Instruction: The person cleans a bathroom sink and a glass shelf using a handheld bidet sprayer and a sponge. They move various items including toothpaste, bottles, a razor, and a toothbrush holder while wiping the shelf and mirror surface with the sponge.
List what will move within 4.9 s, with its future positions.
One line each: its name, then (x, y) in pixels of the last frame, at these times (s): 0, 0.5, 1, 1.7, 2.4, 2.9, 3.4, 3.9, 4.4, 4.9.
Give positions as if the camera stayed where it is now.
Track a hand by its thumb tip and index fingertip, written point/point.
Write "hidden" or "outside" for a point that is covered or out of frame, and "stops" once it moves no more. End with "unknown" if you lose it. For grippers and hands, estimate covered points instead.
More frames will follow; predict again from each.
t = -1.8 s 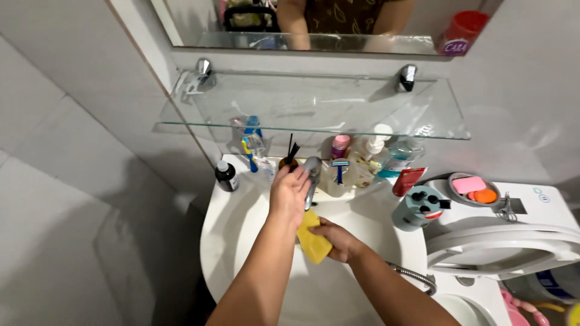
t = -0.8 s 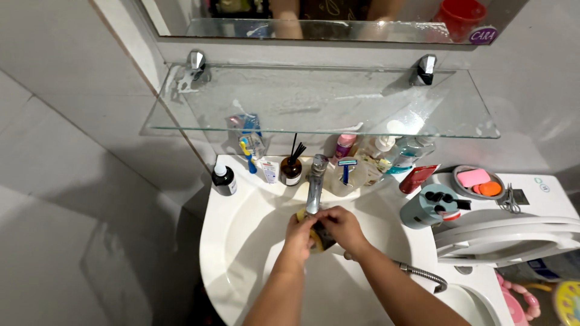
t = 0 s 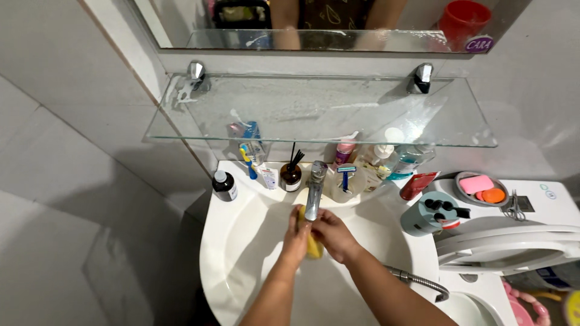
yellow sponge with dark scouring side: (310, 237) (317, 247) hidden hidden (305, 252) (316, 249) (314, 233) (302, 232) (309, 245) (317, 242)
left hand: (310, 220)/(300, 207) (324, 210)/(325, 211) (319, 213)/(312, 214) (311, 204)/(315, 213) (292, 215)/(300, 220) (322, 212)/(322, 217) (304, 207)/(301, 208) (288, 223)/(279, 216) (317, 211)/(313, 214) (321, 204)/(318, 206)
right hand: (312, 222)/(311, 217) (311, 252)/(307, 245) (301, 248)/(303, 243) (298, 242)/(300, 237) (301, 213)/(295, 220) (338, 246)/(333, 235) (322, 233)/(319, 234) (310, 222)/(308, 220) (323, 223)/(313, 217) (311, 246)/(305, 241)

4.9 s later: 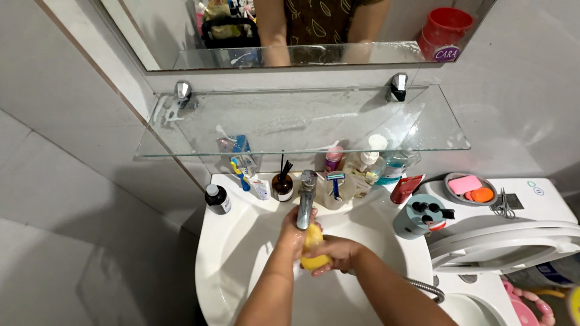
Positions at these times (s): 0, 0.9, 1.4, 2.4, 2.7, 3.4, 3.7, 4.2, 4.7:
yellow sponge with dark scouring side: (314, 248) (308, 243) (305, 241) (306, 245) (309, 241) (314, 231) (313, 229) (304, 228) (303, 232)
left hand: (315, 210)/(313, 212) (311, 215)/(312, 214) (304, 214)/(303, 213) (307, 221)/(302, 214) (311, 218)/(310, 213) (300, 203)/(310, 210) (297, 207)/(297, 208) (308, 220)/(303, 212) (312, 211)/(313, 220)
right hand: (307, 252)/(301, 247) (300, 248)/(303, 246) (294, 249)/(295, 230) (308, 238)/(311, 221) (296, 254)/(311, 214) (298, 243)/(314, 222) (309, 228)/(312, 227) (314, 224)/(312, 228) (318, 223)/(310, 225)

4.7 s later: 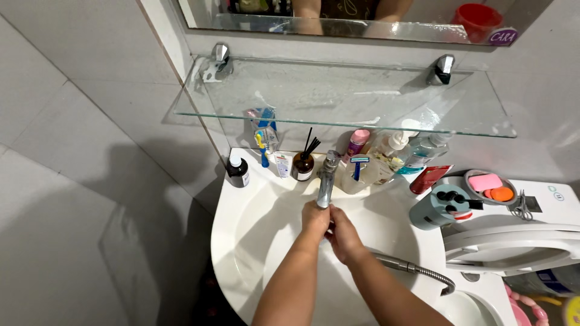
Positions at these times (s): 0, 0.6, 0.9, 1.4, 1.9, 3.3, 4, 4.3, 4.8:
yellow sponge with dark scouring side: (317, 215) (316, 219) (315, 218) (315, 217) (314, 215) hidden (324, 225) (428, 72) (335, 77)
left hand: (328, 195)/(328, 205) (299, 203)/(305, 201) (301, 199)/(314, 198) (304, 195)/(317, 194) (300, 204)/(304, 205) (317, 197)/(320, 212) (311, 193)/(311, 180) (344, 111)/(343, 98) (314, 130)/(315, 122)
right hand: (334, 208)/(324, 210) (310, 204)/(311, 199) (306, 192)/(305, 205) (308, 188)/(307, 204) (320, 212)/(326, 202) (330, 192)/(319, 175) (312, 239)/(319, 195) (437, 93)/(452, 48) (331, 99)/(332, 65)

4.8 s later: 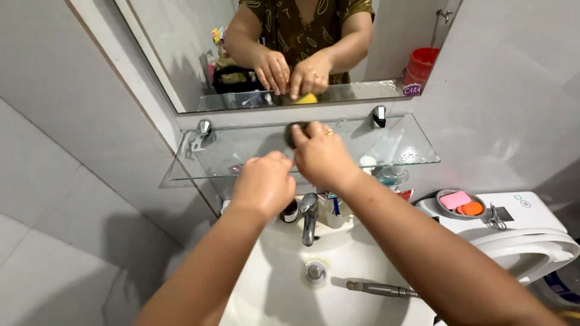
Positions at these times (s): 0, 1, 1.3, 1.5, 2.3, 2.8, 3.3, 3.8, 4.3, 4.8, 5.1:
yellow sponge with dark scouring side: (299, 135) (387, 116) (394, 123) (398, 137) (365, 125) (249, 130) (196, 121) (188, 157) (222, 229) (205, 150) (206, 151)
left hand: (288, 176)/(289, 169) (277, 168)/(286, 161) (275, 171)/(285, 163) (275, 171)/(285, 161) (223, 163)/(232, 150) (185, 173)/(182, 149) (178, 168)/(169, 138) (158, 153)/(143, 134) (173, 160)/(181, 151) (187, 176)/(192, 167) (185, 181)/(193, 172)
right hand: (298, 151)/(296, 126) (399, 127)/(386, 106) (413, 134)/(398, 121) (416, 154)/(401, 139) (363, 136)/(370, 120) (246, 145)/(253, 125) (209, 129)/(199, 113) (203, 162)/(186, 156) (229, 215)/(217, 207) (210, 150)/(196, 148) (210, 146)/(197, 143)

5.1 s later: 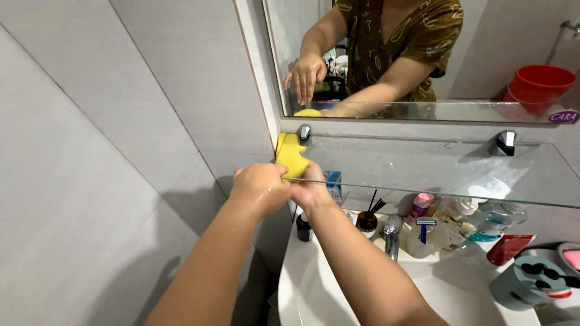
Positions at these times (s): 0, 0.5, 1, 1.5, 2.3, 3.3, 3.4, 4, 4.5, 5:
yellow sponge with dark scouring side: (292, 157) (339, 169) (324, 155) (354, 157) (475, 186) (422, 202) (350, 199) (298, 157) (293, 155) (318, 161)
left hand: (281, 184)/(284, 176) (278, 185)/(284, 172) (279, 190)/(285, 172) (280, 190)/(285, 174) (268, 193)/(280, 173) (264, 188)/(278, 164) (265, 187)/(278, 165) (262, 194)/(276, 169) (262, 195)/(272, 178) (263, 199)/(271, 182)
right hand: (296, 152)/(285, 147) (347, 170)/(336, 163) (329, 154)/(325, 148) (361, 158)/(354, 149) (484, 187)/(478, 175) (434, 202)/(420, 193) (361, 199)/(350, 193) (308, 156)/(303, 149) (300, 153)/(294, 146) (326, 166)/(323, 157)

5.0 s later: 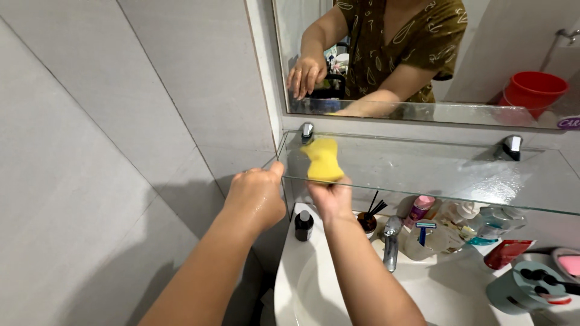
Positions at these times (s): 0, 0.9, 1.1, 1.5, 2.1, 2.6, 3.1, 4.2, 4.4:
yellow sponge with dark scouring side: (323, 159) (277, 186) (291, 220) (292, 137) (326, 129) (369, 149) (348, 171) outside (509, 298)
left hand: (268, 197)/(276, 180) (274, 193)/(274, 171) (261, 192)/(266, 167) (259, 182)/(256, 157) (269, 184)/(271, 166) (273, 192)/(275, 166) (272, 192)/(271, 177) (433, 215)/(444, 197) (435, 223)/(443, 200)
right hand: (332, 164)/(329, 155) (288, 185)/(274, 181) (303, 205)/(286, 199) (305, 142)/(294, 124) (339, 135)/(325, 121) (384, 151)/(359, 142) (365, 212)/(343, 168) outside (557, 296)/(519, 278)

